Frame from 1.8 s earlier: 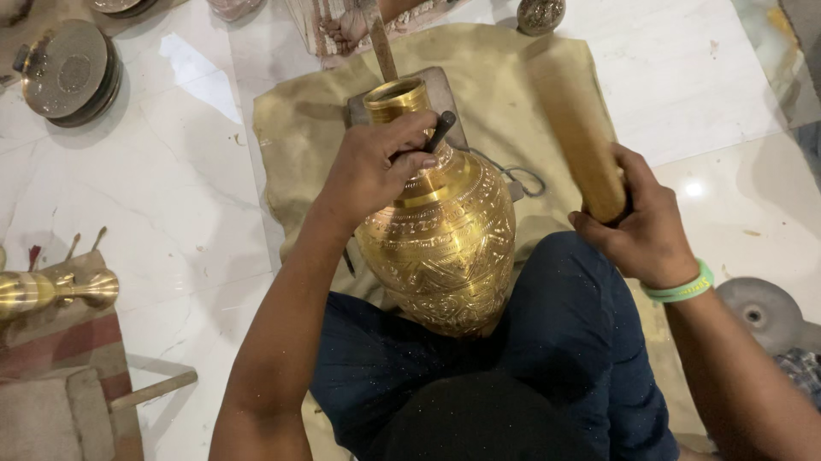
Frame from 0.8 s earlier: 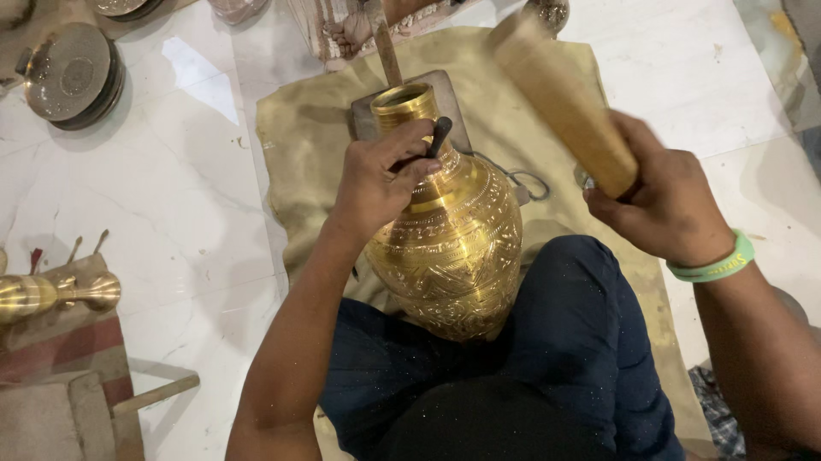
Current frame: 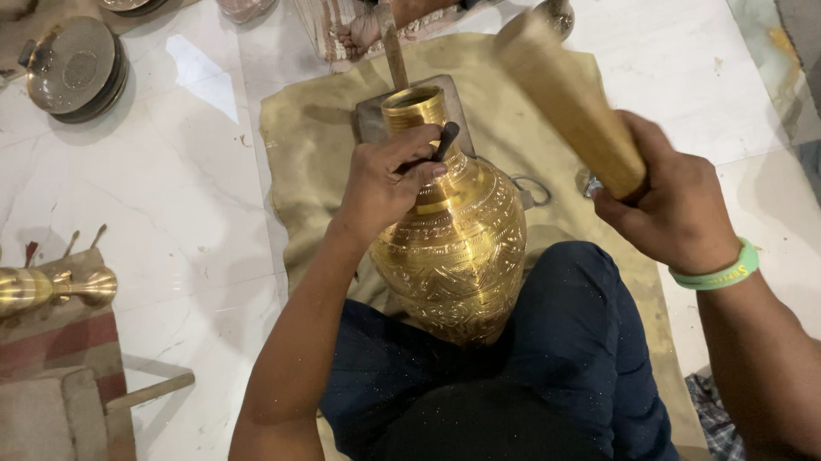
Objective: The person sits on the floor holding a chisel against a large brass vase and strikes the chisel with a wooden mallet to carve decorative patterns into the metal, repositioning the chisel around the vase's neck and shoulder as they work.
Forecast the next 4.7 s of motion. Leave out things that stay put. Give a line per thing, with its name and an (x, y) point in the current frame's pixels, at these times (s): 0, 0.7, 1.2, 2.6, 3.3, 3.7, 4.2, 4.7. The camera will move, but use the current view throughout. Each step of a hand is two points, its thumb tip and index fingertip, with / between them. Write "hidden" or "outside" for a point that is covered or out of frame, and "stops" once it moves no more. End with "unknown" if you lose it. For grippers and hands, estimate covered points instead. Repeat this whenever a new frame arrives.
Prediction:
wooden mallet: (575, 109) (555, 136) (519, 126) (601, 196) (620, 93) (641, 83) (639, 116) (572, 100)
left hand: (444, 169)/(438, 130) (436, 170)/(426, 127) (435, 174)/(425, 149) (441, 175)/(443, 138) (442, 169)/(437, 132) stops
right hand: (593, 194)/(613, 112) (584, 212)/(594, 137) (581, 180)/(577, 98) (569, 254)/(606, 221) (582, 178)/(605, 113) (602, 171)/(627, 83) (602, 180)/(596, 141) (587, 178)/(600, 98)

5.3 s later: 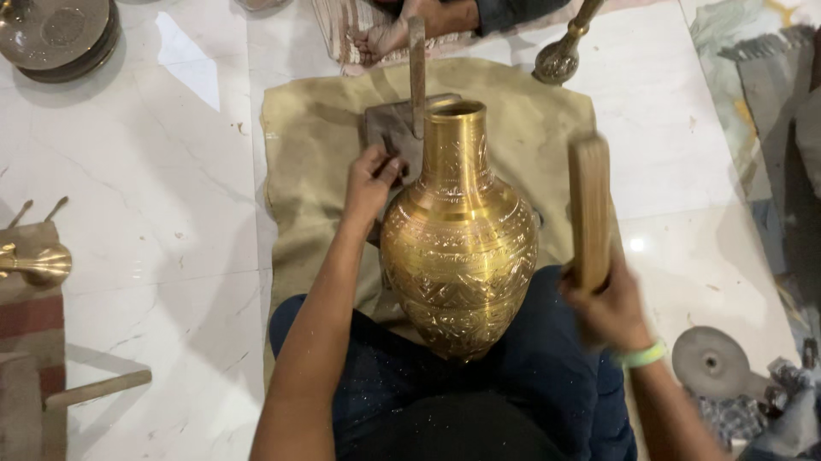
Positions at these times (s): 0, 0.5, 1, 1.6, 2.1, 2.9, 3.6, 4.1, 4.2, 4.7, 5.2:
wooden mallet: (590, 218) (541, 298) (571, 270) (579, 226) (548, 159) (550, 172) (591, 182) (543, 129) (548, 91) (615, 218) (583, 188)
dark metal chisel: (389, 166) (393, 174) (398, 183) (475, 155) (471, 162) (461, 162) (448, 158) (439, 157) (440, 159) (427, 141) (483, 158)
left hand: (410, 147)/(412, 138) (427, 158)/(429, 143) (401, 180)/(404, 166) (470, 184)/(473, 143) (472, 182)/(474, 138) (461, 178)/(456, 140) (456, 185)/(450, 139) (456, 179)/(442, 150) (455, 179)/(441, 155) (444, 166)/(436, 133) (471, 186)/(482, 144)
right hand: (564, 288)/(577, 251) (515, 333)/(522, 284) (538, 305)/(557, 266) (552, 272)/(583, 245) (601, 222)/(606, 171) (615, 227)/(603, 174) (578, 238)/(617, 192) (615, 171)/(600, 107) (586, 172)/(579, 86) (580, 270)/(610, 235) (572, 251)/(601, 209)

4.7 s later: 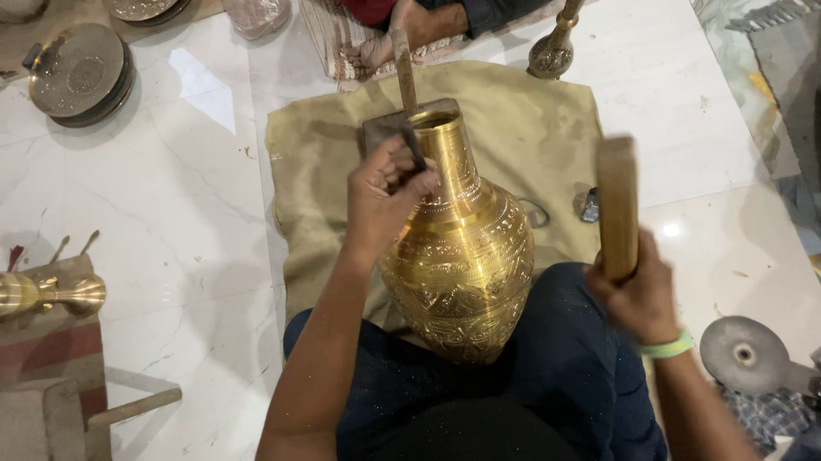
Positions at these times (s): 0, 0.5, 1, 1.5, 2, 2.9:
wooden mallet: (618, 211) (583, 183) (518, 136) (607, 103) (518, 146) (546, 155)
dark metal chisel: (416, 151) (472, 163) (455, 162) (472, 164) (454, 163) (452, 157)
left hand: (435, 174)/(424, 142) (463, 192)/(469, 150) (460, 189)/(452, 150) (462, 188)/(468, 149) (455, 189)/(448, 151) (458, 185)/(452, 143)
right hand: (586, 267)/(614, 228) (577, 247)/(603, 203) (581, 203)/(574, 133) (577, 191)/(606, 121) (590, 210)/(576, 142) (598, 223)/(593, 156)

